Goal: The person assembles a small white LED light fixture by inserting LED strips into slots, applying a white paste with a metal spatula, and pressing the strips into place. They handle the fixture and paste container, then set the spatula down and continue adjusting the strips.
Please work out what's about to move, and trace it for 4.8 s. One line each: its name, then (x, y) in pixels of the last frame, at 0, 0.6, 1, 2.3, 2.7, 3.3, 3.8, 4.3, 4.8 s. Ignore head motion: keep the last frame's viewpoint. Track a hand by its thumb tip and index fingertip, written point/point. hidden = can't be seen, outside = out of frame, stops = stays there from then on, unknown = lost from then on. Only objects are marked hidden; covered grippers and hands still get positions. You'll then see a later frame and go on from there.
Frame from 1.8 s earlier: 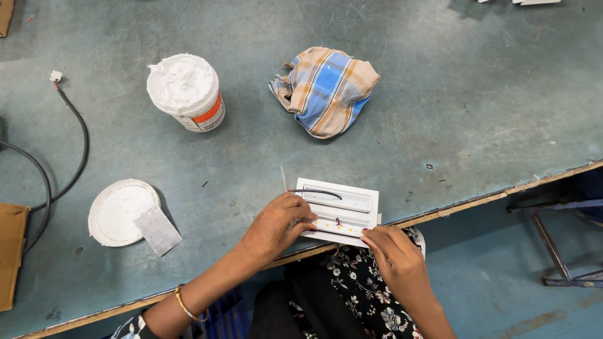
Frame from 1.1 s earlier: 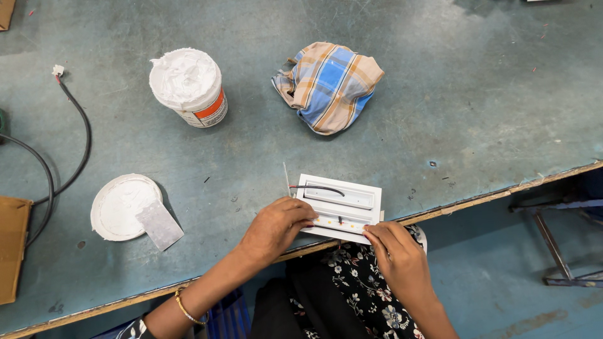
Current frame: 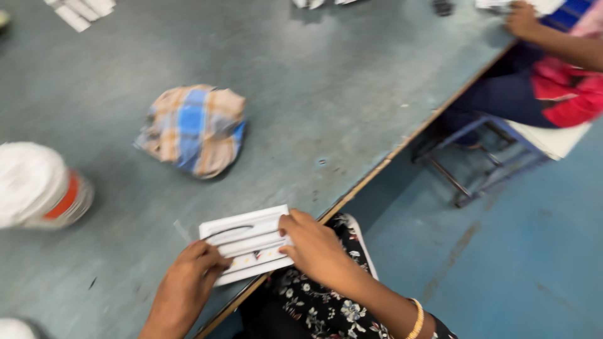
white LED light fixture: (247, 243) (242, 245) (242, 245) (246, 246) (245, 246) (243, 246) (252, 241) (263, 237) (272, 254)
left hand: (224, 267)/(222, 260) (220, 268)/(226, 259) (218, 267)/(224, 260) (216, 266)/(218, 262) (219, 262)/(225, 261) (217, 266)/(219, 261) (230, 254)/(229, 254) (269, 270)/(264, 251) (276, 287)/(272, 271)
right hand: (280, 251)/(284, 233) (273, 255)/(268, 217) (274, 253)/(267, 217) (274, 255)/(263, 220) (273, 250)/(254, 224) (272, 255)/(255, 230) (279, 249)/(275, 233) (288, 246)/(288, 226) (321, 266)/(320, 260)

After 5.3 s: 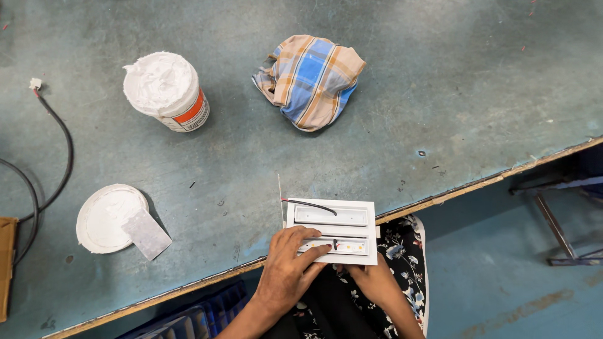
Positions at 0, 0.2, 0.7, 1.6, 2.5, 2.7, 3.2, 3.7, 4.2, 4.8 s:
white LED light fixture: (331, 231) (330, 235) (330, 242) (328, 257) (328, 264) (328, 265) (333, 274) (332, 294) (330, 299) (333, 307)
left hand: (324, 266)/(327, 249) (322, 269)/(325, 252) (320, 278)/(326, 261) (321, 295)/(330, 276) (319, 304)/(324, 281) (320, 306)/(325, 282) (322, 318)/(322, 300) (325, 335)/(323, 317) outside/(323, 322) outside/(332, 327)
right hand: (345, 262)/(341, 257) (349, 267)/(347, 267) (341, 267)/(336, 261) (343, 274)/(338, 272) (343, 282)/(339, 272) (343, 285)/(339, 274) (354, 296)/(356, 274) (391, 297)/(384, 284) (343, 320)/(350, 306) (347, 335)/(347, 309)

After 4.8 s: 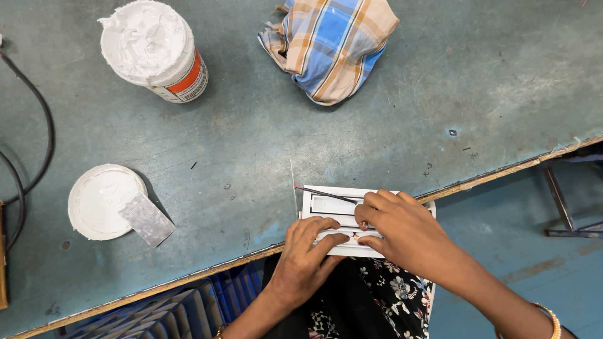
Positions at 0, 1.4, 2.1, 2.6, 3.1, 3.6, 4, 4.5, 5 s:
white LED light fixture: (345, 222) (357, 212) (351, 213) (352, 219) (350, 213) (352, 227) (351, 224) (350, 222) (349, 200)
left hand: (340, 261)/(344, 239) (348, 248)/(349, 230) (346, 251)/(347, 234) (348, 259)/(346, 240) (348, 257)/(344, 235) (346, 255)/(350, 242) (348, 243)/(352, 239) (347, 242)/(350, 237) (340, 208)/(345, 202)
right hand: (358, 246)/(359, 223) (430, 212)/(429, 209) (363, 234)/(364, 219) (358, 245)/(357, 231) (363, 244)/(365, 230) (366, 246)/(365, 234) (366, 245)/(368, 231) (368, 240)/(366, 232) (361, 227)/(357, 221)

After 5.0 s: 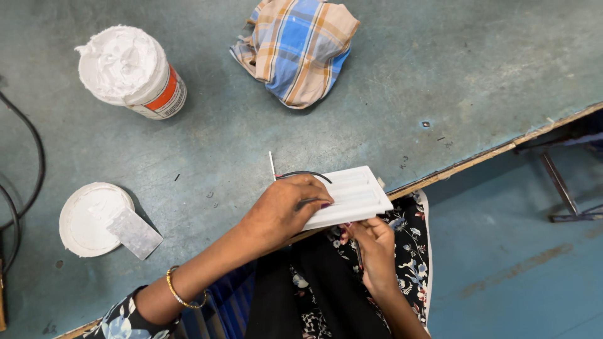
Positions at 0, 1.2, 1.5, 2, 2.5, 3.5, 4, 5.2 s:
white LED light fixture: (334, 199) (315, 158) (311, 153) (323, 183) (332, 195) (337, 193) stops
left hand: (323, 206)/(328, 200) (297, 165)/(300, 147) (291, 159)/(292, 143) (308, 219)/(320, 198) (312, 229)/(327, 210) (316, 224)/(326, 208) (318, 227)/(326, 207) (319, 222)/(332, 205)
right hand: (351, 224)/(346, 219) (329, 177)/(330, 179) (321, 169)/(323, 174) (336, 213)/(330, 210) (381, 203)/(379, 194) (348, 210)/(348, 191) (355, 209)/(350, 178) (389, 206)/(376, 192)

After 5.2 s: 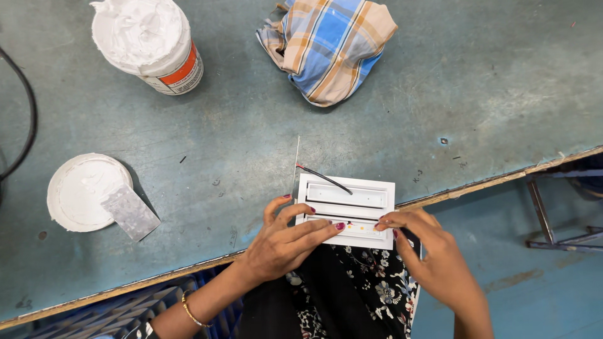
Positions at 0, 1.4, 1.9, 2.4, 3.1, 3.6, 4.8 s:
white LED light fixture: (345, 212) (346, 210) (346, 202) (344, 196) (347, 202) (348, 208) (342, 199)
left hand: (323, 242)/(340, 229) (315, 223)/(289, 175) (315, 223)/(286, 177) (313, 226)/(285, 180) (309, 228)/(287, 183) (310, 221)/(290, 181) (326, 209)/(303, 189)
right hand: (398, 237)/(386, 220) (370, 217)/(387, 180) (326, 219)/(319, 158) (331, 220)/(318, 160) (329, 218)/(325, 163) (381, 193)/(379, 154) (418, 189)/(397, 165)

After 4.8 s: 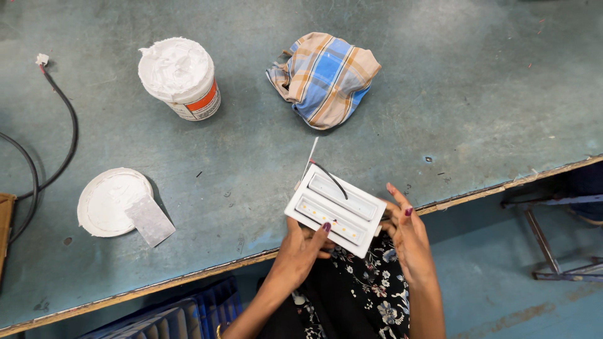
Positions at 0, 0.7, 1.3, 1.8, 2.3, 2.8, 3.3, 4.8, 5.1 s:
white LED light fixture: (335, 210) (333, 197) (329, 190) (324, 186) (324, 186) (324, 186) (324, 186) (333, 193) (333, 214)
blue and tan plaid cloth: (325, 79) (325, 79) (325, 79) (326, 79) (398, 67) (383, 104) (384, 106) (346, 56) (346, 56)
left hand: (324, 226)/(302, 210) (321, 178)/(317, 162) (335, 175)/(344, 172) (350, 97)/(347, 36) (397, 40)/(410, 33) (394, 58)/(411, 62) (407, 80)/(406, 59) (325, 224)/(339, 164) (330, 256)/(343, 191)
right hand: (405, 205)/(388, 186) (457, 223)/(418, 212) (480, 247)/(461, 246) (461, 185)/(450, 175) (380, 83)/(387, 57) (380, 94)/(386, 94) (401, 86)/(401, 97) (371, 213)/(370, 207) (362, 248)/(349, 230)

